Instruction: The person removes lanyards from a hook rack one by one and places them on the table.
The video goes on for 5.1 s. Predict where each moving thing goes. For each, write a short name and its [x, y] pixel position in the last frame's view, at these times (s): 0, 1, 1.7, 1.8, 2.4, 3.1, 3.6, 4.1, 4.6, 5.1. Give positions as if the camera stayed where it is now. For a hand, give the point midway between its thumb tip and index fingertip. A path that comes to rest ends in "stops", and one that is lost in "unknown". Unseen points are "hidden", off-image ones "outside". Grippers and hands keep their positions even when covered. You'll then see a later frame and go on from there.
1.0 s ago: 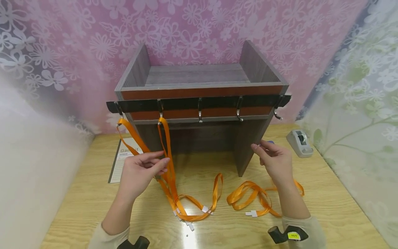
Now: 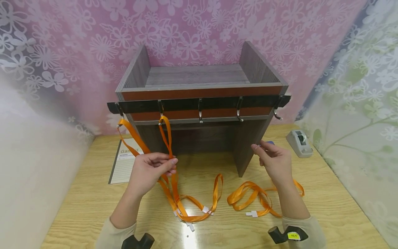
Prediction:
orange lanyard with white clip: [172, 165] [140, 156] [129, 173] [129, 175] [137, 189] [150, 200] [156, 205] [159, 207] [157, 211] [155, 214]
left hand: [180, 162] [153, 165] [139, 179] [138, 181] [144, 196] [156, 205] [163, 209] [165, 210] [161, 202] [152, 189]

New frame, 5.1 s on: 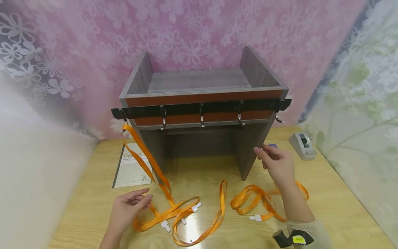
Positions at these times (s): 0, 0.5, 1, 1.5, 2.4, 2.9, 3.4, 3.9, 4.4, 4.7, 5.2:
orange lanyard with white clip: [155, 167] [155, 167] [155, 167] [157, 162] [151, 154] [141, 144] [100, 134] [61, 155] [72, 174] [89, 184] [110, 201]
left hand: [155, 193] [148, 176] [151, 164] [157, 158] [158, 156] [152, 148] [108, 140] [68, 160] [77, 175] [94, 184] [115, 201]

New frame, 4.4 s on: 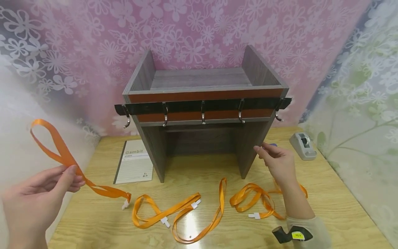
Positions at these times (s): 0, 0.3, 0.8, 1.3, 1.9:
orange lanyard with white clip: [75, 168] [92, 178] [112, 196] [121, 206] hidden
left hand: [80, 170] [97, 179] [116, 196] [126, 206] unknown

